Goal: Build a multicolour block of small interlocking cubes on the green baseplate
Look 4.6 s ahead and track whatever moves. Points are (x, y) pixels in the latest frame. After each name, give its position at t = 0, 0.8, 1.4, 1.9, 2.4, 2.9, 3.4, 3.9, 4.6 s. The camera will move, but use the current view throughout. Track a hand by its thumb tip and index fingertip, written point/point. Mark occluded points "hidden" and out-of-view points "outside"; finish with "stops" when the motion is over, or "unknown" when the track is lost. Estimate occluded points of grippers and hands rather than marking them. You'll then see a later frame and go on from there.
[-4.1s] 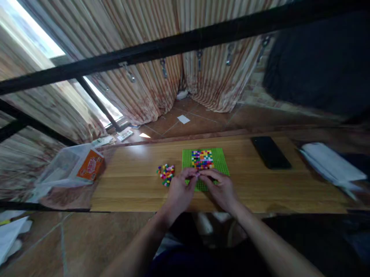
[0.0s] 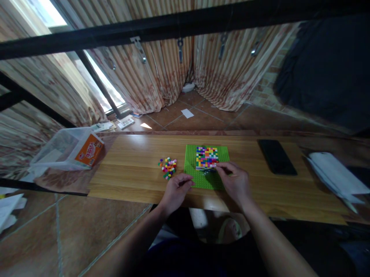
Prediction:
small green cube: hidden hidden hidden hidden (187, 182) (195, 182) (205, 170) (218, 168) (217, 167)
left hand: (193, 183)/(193, 181) (168, 183)/(169, 180) (163, 182)/(167, 175) (165, 179)/(168, 177) (186, 183)/(190, 182) (195, 184)/(198, 182) (196, 182)/(198, 180) (189, 183)/(190, 182) (190, 183)/(191, 183)
right hand: (217, 167)/(215, 167) (220, 168)/(217, 166) (219, 169)/(215, 167) (217, 170)/(212, 168) (197, 189)/(189, 183) (198, 185)/(193, 186) (210, 177)/(202, 172) (220, 169)/(216, 167) (218, 168)/(218, 165)

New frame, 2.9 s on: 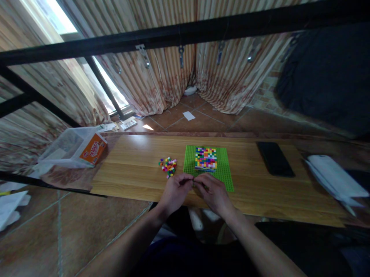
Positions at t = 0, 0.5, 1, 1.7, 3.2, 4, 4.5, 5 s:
small green cube: (193, 181) (203, 169) (216, 168) (215, 167) hidden hidden hidden hidden
left hand: (193, 183)/(196, 181) (194, 180)/(196, 179) (188, 182)/(189, 181) (189, 182)/(190, 182) (205, 169)/(209, 164) (212, 164)/(211, 155) (214, 165)/(213, 155) (162, 172)/(164, 165)
right hand: (196, 184)/(192, 184) (208, 176)/(200, 171) (218, 168)/(215, 167) (216, 167)/(216, 165) (244, 147)/(229, 148) (225, 158)/(218, 156) (223, 159)/(218, 155) (232, 158)/(227, 157)

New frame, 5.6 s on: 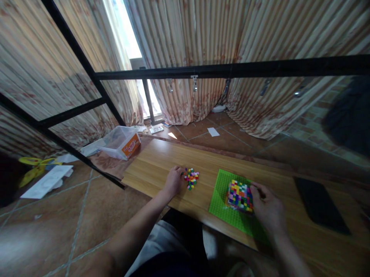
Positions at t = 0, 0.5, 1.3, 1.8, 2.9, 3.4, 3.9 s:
left hand: (183, 176)/(187, 175) (198, 174)/(199, 175) (233, 179)/(236, 182) (233, 180)/(236, 183) (185, 173)/(187, 176) (209, 175)/(213, 175) (237, 180)/(243, 182)

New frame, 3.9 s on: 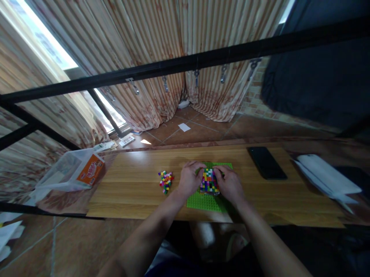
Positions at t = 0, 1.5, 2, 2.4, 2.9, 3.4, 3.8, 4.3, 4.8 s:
left hand: (202, 170)/(207, 169) (203, 171)/(207, 167) (204, 171)/(208, 170) (195, 178)/(195, 171) (167, 196)/(167, 192) (165, 190)/(168, 185) (187, 176)/(190, 177) (205, 168)/(209, 169) (205, 168)/(209, 170)

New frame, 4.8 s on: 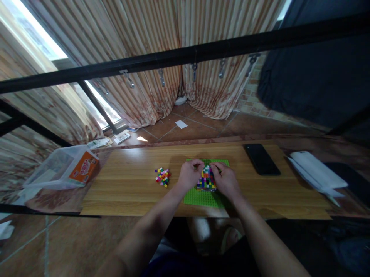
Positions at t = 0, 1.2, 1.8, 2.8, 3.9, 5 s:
left hand: (202, 165)/(206, 167) (181, 166)/(186, 162) (165, 170)/(168, 172) (204, 163)/(208, 164) (203, 165)/(207, 164) (157, 171)/(160, 165)

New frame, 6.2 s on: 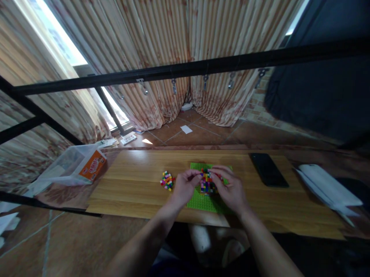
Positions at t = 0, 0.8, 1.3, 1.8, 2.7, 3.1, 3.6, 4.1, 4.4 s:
small purple cube: (202, 175) (214, 170) (212, 171) hidden hidden hidden hidden hidden hidden
small yellow cube: hidden hidden hidden hidden hidden (169, 175) (201, 179) (220, 168) (213, 170)
left hand: (203, 176)/(203, 177) (177, 173)/(178, 170) (159, 174)/(161, 171) (162, 176)/(167, 176) (162, 176)/(165, 179) (168, 173)/(172, 174) (202, 180)/(202, 176) (177, 172)/(178, 169) (167, 173)/(168, 169)
right hand: (213, 176)/(208, 172) (216, 169)/(212, 169) (211, 171)/(209, 172) (211, 172)/(209, 173) (219, 169)/(216, 169) (220, 169)/(216, 167) (202, 183)/(198, 179) (222, 169)/(220, 168) (213, 171)/(212, 170)

